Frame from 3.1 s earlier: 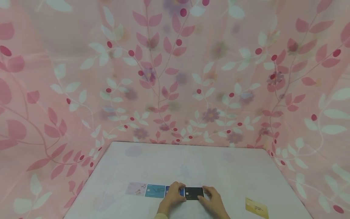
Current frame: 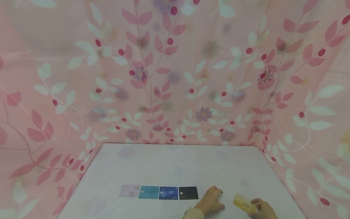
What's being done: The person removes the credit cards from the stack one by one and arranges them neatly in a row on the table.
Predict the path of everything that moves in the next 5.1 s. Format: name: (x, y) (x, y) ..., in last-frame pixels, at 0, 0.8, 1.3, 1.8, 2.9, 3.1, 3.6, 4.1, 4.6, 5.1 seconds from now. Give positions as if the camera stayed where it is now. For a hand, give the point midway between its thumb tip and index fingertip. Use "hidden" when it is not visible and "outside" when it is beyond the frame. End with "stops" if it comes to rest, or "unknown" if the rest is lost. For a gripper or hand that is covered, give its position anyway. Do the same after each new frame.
gold credit card: (244, 204) (235, 208) (234, 205) (228, 197) (213, 190) (212, 190) (210, 191) (210, 191) stops
left hand: (224, 202) (227, 207) (225, 207) (220, 197) (205, 191) (204, 191) (202, 191) (202, 192) stops
right hand: (250, 211) (240, 213) (239, 210) (232, 200) (217, 192) (216, 192) (215, 193) (214, 192) (213, 192) (211, 192)

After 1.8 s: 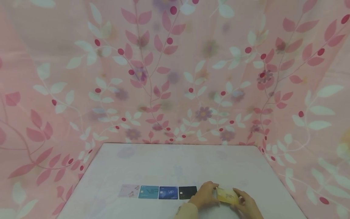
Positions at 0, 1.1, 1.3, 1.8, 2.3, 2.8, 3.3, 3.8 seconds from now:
gold credit card: (227, 196) (212, 189) (212, 189) (210, 190) (209, 190) (209, 190) (207, 189) hidden
left hand: (219, 196) (204, 190) (204, 190) (202, 191) (202, 191) stops
right hand: (232, 200) (217, 192) (216, 192) (214, 192) (214, 192) (212, 192) (211, 191) unknown

